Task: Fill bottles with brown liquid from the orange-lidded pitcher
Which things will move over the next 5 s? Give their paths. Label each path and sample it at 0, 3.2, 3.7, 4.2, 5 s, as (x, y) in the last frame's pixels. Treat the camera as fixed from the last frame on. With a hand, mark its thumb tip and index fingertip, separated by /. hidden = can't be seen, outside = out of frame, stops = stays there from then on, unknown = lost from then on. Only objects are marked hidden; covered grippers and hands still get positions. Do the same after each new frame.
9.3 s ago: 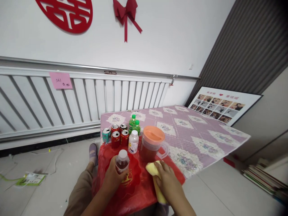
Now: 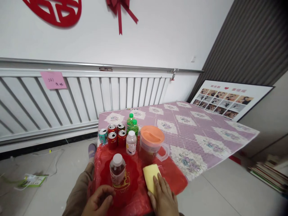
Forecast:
yellow cloth: (153, 179) hidden (136, 166) stops
whitish bottle with yellow and purple label: (131, 143) (131, 143) (131, 144) (131, 144) (119, 172)
white bottle cap: (131, 134) (131, 134) hidden hidden (117, 160)
right hand: (152, 190)/(153, 177) (180, 140)/(181, 140) (133, 137)/(129, 131) (132, 135)/(128, 132) (119, 165)/(114, 153)

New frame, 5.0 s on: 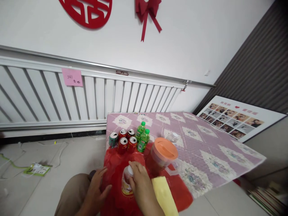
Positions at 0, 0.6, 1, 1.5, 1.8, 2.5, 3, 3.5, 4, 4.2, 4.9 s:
left hand: (108, 183)/(106, 170) (136, 179)/(134, 167) (135, 180)/(134, 167) (136, 179)/(134, 167) (135, 181)/(134, 168) (136, 180)/(134, 168) (135, 179)/(134, 168) (135, 179)/(134, 168) (135, 179)/(134, 168) (135, 179)/(134, 168) (134, 181)/(133, 167)
right hand: (132, 176)/(128, 163) (131, 176)/(135, 162) (131, 175)/(132, 166) (133, 174)/(131, 165) (131, 175)/(134, 166) (133, 175)/(132, 167) (130, 175)/(133, 167) (130, 175)/(134, 165) (131, 175)/(133, 165) (131, 175)/(135, 162) (132, 175)/(131, 162)

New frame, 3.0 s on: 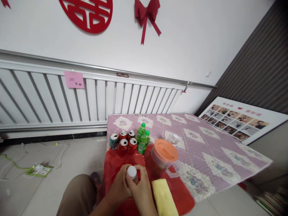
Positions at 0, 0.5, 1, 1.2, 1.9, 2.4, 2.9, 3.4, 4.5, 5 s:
white bottle cap: (131, 172) (131, 171) (132, 171) (132, 171) (132, 171) (133, 171) (157, 173) (157, 208) (155, 212) (155, 212)
red tray with gold emblem: (126, 185) (126, 185) (126, 185) (126, 185) (126, 185) (126, 185) (126, 185) (126, 185) (132, 191) (130, 186)
left hand: (135, 181)/(134, 169) (135, 181)/(134, 169) (135, 181)/(134, 170) (135, 180)/(133, 169) (134, 183)/(133, 168) (134, 182)/(134, 169) (133, 184)/(131, 167) (132, 183)/(130, 168) (132, 184)/(130, 167) (129, 181)/(126, 165)
right hand: (130, 176)/(133, 168) (130, 176)/(133, 167) (130, 176)/(132, 166) (130, 176)/(134, 164) (131, 176)/(131, 164) (130, 176)/(132, 166) (154, 175)/(155, 167) (153, 214)/(152, 197) outside/(137, 208) unknown

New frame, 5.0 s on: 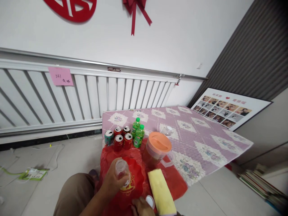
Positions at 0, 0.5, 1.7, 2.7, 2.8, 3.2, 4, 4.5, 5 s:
whitish bottle with yellow and purple label: (123, 172) (111, 163) (122, 161) (123, 161) (123, 161) (123, 160) (124, 159) stops
orange-lidded pitcher: (157, 150) (157, 150) (157, 150) (158, 150) (158, 150) (155, 149) (145, 148) (140, 149) (136, 148)
left hand: (125, 175)/(122, 160) (110, 161)/(103, 151) (124, 164)/(121, 150) stops

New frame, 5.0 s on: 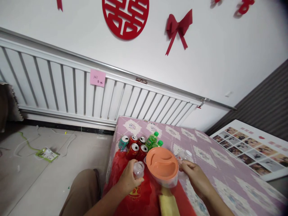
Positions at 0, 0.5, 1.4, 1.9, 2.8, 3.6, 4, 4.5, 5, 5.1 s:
right hand: (177, 160)/(181, 171) (175, 158)/(183, 170) (173, 158)/(178, 168) stops

